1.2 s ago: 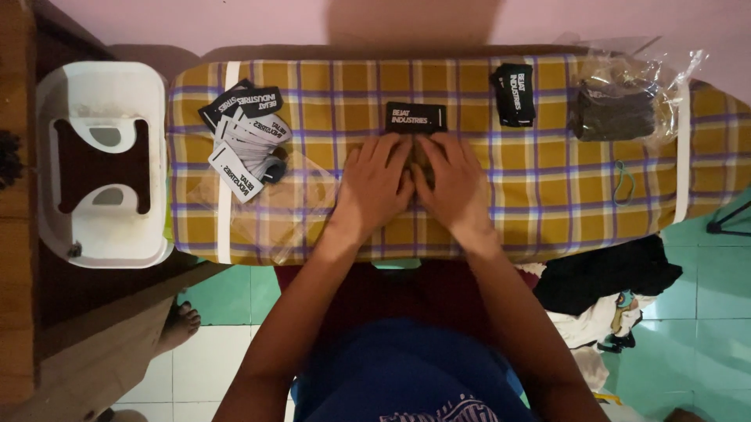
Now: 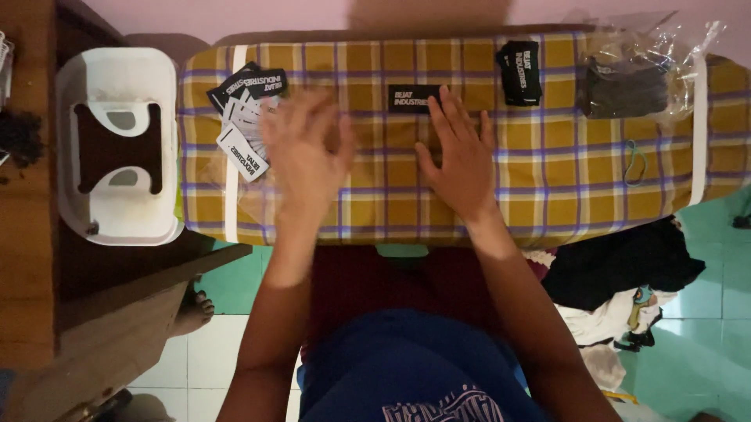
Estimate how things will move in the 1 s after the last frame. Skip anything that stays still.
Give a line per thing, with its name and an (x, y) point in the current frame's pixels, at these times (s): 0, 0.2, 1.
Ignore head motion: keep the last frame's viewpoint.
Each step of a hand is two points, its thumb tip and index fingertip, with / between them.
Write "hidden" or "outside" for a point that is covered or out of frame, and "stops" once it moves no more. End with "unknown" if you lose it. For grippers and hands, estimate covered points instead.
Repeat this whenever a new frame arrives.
black printed label with white back: (265, 86) (270, 85) (423, 151)
left hand: (351, 119)/(343, 113) (337, 113)/(301, 93) (410, 157)/(414, 138)
right hand: (419, 142)/(428, 100) (419, 143)/(431, 98) (406, 178)/(429, 111)

